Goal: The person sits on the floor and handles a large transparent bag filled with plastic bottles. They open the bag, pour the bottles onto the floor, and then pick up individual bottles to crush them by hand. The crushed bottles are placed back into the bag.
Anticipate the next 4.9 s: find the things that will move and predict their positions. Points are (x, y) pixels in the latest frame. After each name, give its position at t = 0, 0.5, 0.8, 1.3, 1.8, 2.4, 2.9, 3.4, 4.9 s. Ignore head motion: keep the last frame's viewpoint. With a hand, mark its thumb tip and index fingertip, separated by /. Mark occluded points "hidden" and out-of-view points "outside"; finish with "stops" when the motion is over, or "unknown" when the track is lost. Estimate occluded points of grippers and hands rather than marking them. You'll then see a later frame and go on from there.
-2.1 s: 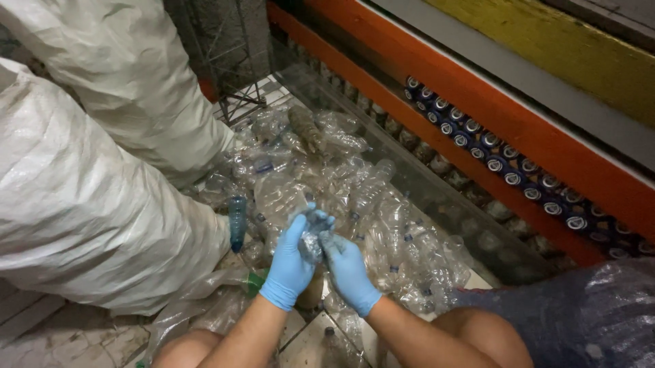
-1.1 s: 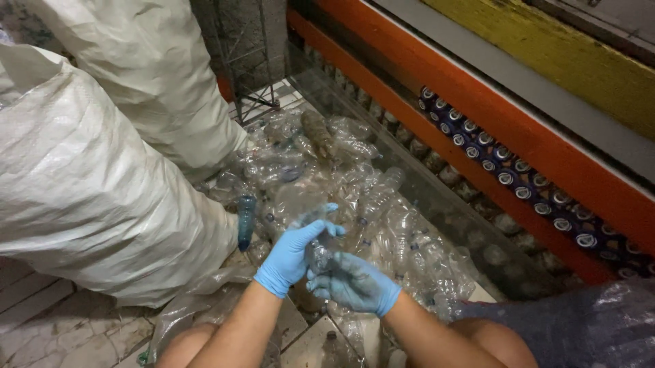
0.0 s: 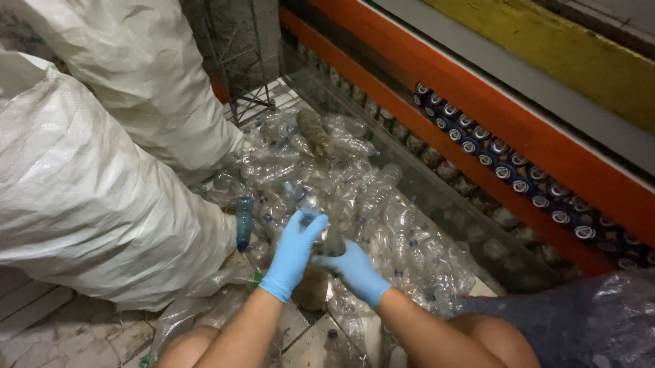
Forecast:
small clear plastic bottle: (332, 242) (309, 243) (309, 239) (311, 239) (308, 238) (300, 239) (293, 234) (293, 229) (306, 237)
left hand: (332, 218)/(324, 213) (294, 202)/(302, 214) (297, 196)/(298, 215) (305, 206)/(304, 222) (286, 198)/(301, 196) (271, 195)/(293, 217) (257, 197)/(287, 217) (256, 189)/(277, 199) (273, 203)/(307, 220)
right hand: (305, 259)/(314, 254) (304, 263)/(313, 264) (304, 261)/(328, 244) (304, 262)/(321, 254) (309, 273)/(325, 251) (295, 268)/(308, 263) (302, 272)/(308, 270) (300, 268)/(311, 267) (311, 266)/(317, 268)

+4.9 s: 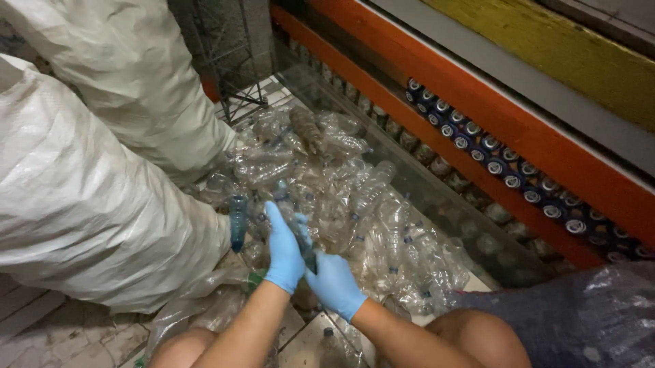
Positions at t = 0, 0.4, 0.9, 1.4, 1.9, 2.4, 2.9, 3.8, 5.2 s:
small clear plastic bottle: (300, 236) (311, 229) (314, 223) (302, 231) (298, 232) (310, 228) (303, 229) (323, 245) (312, 234)
left hand: (266, 203)/(300, 220) (316, 209)/(315, 197) (326, 215)/(319, 200) (295, 202)/(294, 201) (290, 199)/(291, 221) (298, 195)/(301, 199) (301, 198)/(300, 191) (339, 239)/(336, 218) (321, 221)/(320, 207)
right hand: (305, 266)/(311, 268) (306, 259)/(311, 256) (321, 236)/(318, 240) (302, 252)/(306, 261) (305, 269)/(311, 270) (317, 242)/(314, 242) (310, 252)/(305, 249) (316, 241)/(311, 258) (312, 241)/(308, 249)

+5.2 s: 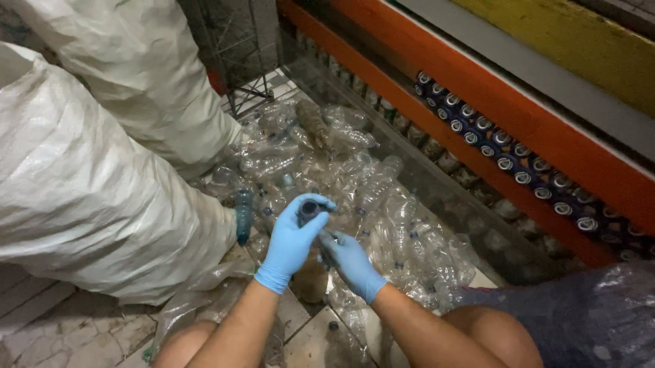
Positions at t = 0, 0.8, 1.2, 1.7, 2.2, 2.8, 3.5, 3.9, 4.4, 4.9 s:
small clear plastic bottle: (317, 227) (335, 235) (344, 226) (345, 223) (346, 225) (332, 237) (326, 239) (321, 240) (319, 234) (312, 224)
left hand: (328, 214)/(327, 200) (349, 241)/(347, 223) (346, 232)/(345, 188) (357, 253)/(337, 198) (345, 250)/(337, 203) (325, 224)/(333, 219) (316, 219)/(333, 222) (309, 221)/(322, 224) (323, 221)/(327, 217) (304, 207)/(309, 206)
right hand: (317, 234)/(313, 242) (334, 223)/(319, 227) (355, 207)/(338, 217) (332, 207)/(342, 203) (341, 212)/(333, 213) (338, 220)/(328, 224) (326, 241)/(322, 232) (326, 233)/(328, 238) (324, 233)/(319, 228) (306, 238)/(307, 220)

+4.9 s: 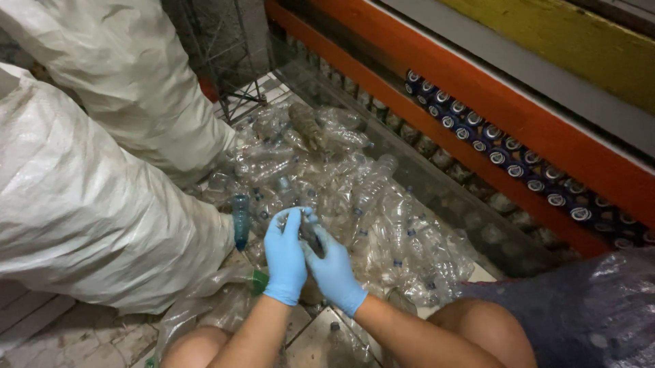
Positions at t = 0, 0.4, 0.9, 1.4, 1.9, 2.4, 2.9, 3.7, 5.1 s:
small clear plastic bottle: (306, 229) (312, 228) (323, 222) (321, 225) (332, 227) (324, 223) (230, 173) (226, 318) hidden
left hand: (297, 212)/(303, 211) (302, 212)/(312, 209) (318, 222)/(324, 221) (315, 220)/(317, 218) (329, 220)/(330, 211) (319, 216)/(315, 211) (232, 168)/(215, 161) (208, 318)/(203, 321) (314, 230)/(297, 234)
right hand: (301, 243)/(301, 225) (307, 238)/(310, 233) (325, 225)/(321, 223) (326, 225)/(318, 223) (336, 219)/(328, 219) (331, 220)/(331, 216) (330, 231)/(323, 225) (330, 282)/(324, 272) (373, 244)/(368, 235)

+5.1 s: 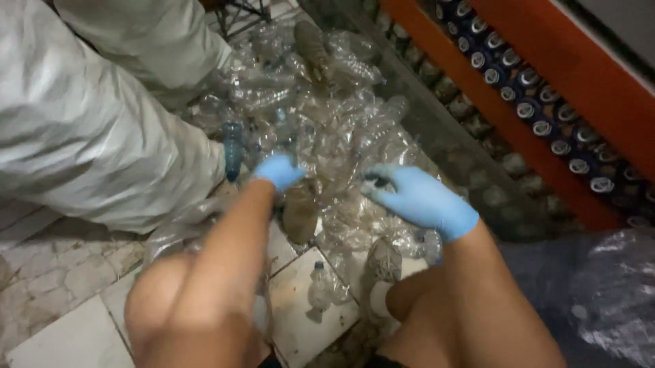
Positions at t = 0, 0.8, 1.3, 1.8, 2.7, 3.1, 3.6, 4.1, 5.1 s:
large dirty brown plastic bottle: (300, 213) (304, 213) (305, 150) (352, 174) (331, 172) (335, 182) (344, 163) (336, 162) (332, 128)
left hand: (309, 170)/(291, 173) (304, 216)/(295, 212) (311, 140)/(291, 139) (360, 160)/(353, 148) (332, 134)/(330, 135) (332, 146)/(326, 147) (354, 144)/(345, 136) (347, 153)/(337, 146) (330, 122)/(321, 114)
right hand: (367, 191)/(364, 180) (342, 205)/(345, 191) (353, 178)/(354, 162) (353, 142)/(356, 128) (323, 146)/(328, 139) (331, 156)/(338, 149) (339, 136)/(345, 128) (330, 148)/(339, 143) (336, 134)/(337, 134)

